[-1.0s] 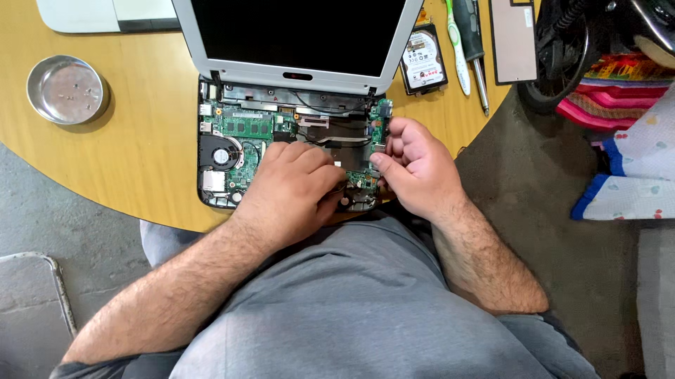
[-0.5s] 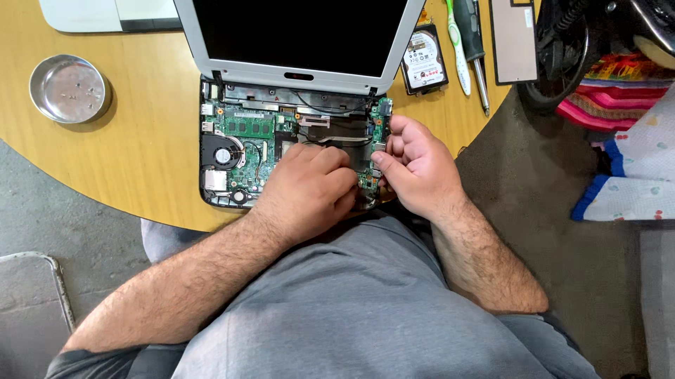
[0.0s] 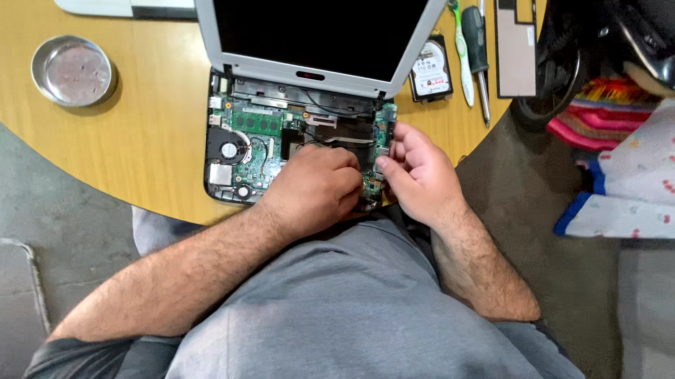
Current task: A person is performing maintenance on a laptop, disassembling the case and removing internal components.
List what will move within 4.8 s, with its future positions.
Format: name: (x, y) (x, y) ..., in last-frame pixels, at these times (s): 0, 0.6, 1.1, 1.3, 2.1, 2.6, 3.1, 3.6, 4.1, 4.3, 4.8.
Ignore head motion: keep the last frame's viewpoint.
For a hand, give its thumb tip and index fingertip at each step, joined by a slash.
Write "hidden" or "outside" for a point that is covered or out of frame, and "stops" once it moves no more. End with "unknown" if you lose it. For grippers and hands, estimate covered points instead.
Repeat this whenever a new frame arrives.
left hand: (360, 185)/(349, 185) (361, 187)/(352, 179) (369, 184)/(355, 172) (367, 185)/(354, 171) (363, 180)/(363, 168) (361, 180)/(358, 178) (358, 189)/(355, 172) (365, 179)/(352, 177) (364, 182)/(358, 172) stops
right hand: (382, 159)/(378, 134) (376, 177)/(374, 132) (380, 172)/(383, 128) (377, 174)/(380, 132) (378, 176)/(383, 134) (375, 179)/(378, 143) (379, 170)/(389, 127) (378, 170)/(391, 119) (375, 173)/(377, 128) stops

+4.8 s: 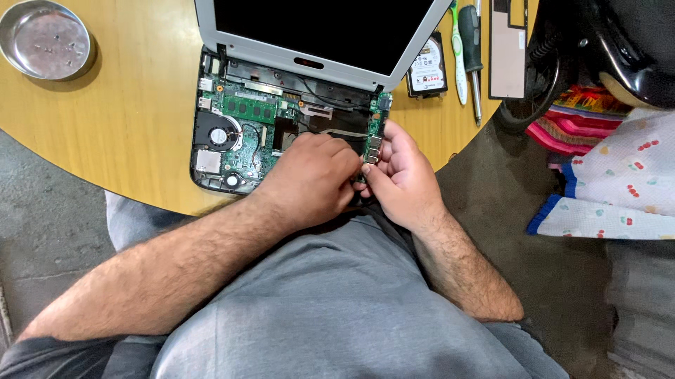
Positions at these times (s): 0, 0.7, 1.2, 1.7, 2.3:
left hand: (350, 183)/(347, 169) (336, 171)/(327, 173) (335, 169)/(324, 166) (329, 166)/(323, 165) (266, 145)/(281, 120)
right hand: (365, 168)/(363, 124) (368, 170)/(375, 126) (371, 167)/(382, 118) (375, 169)/(394, 110) (376, 172)/(381, 118)

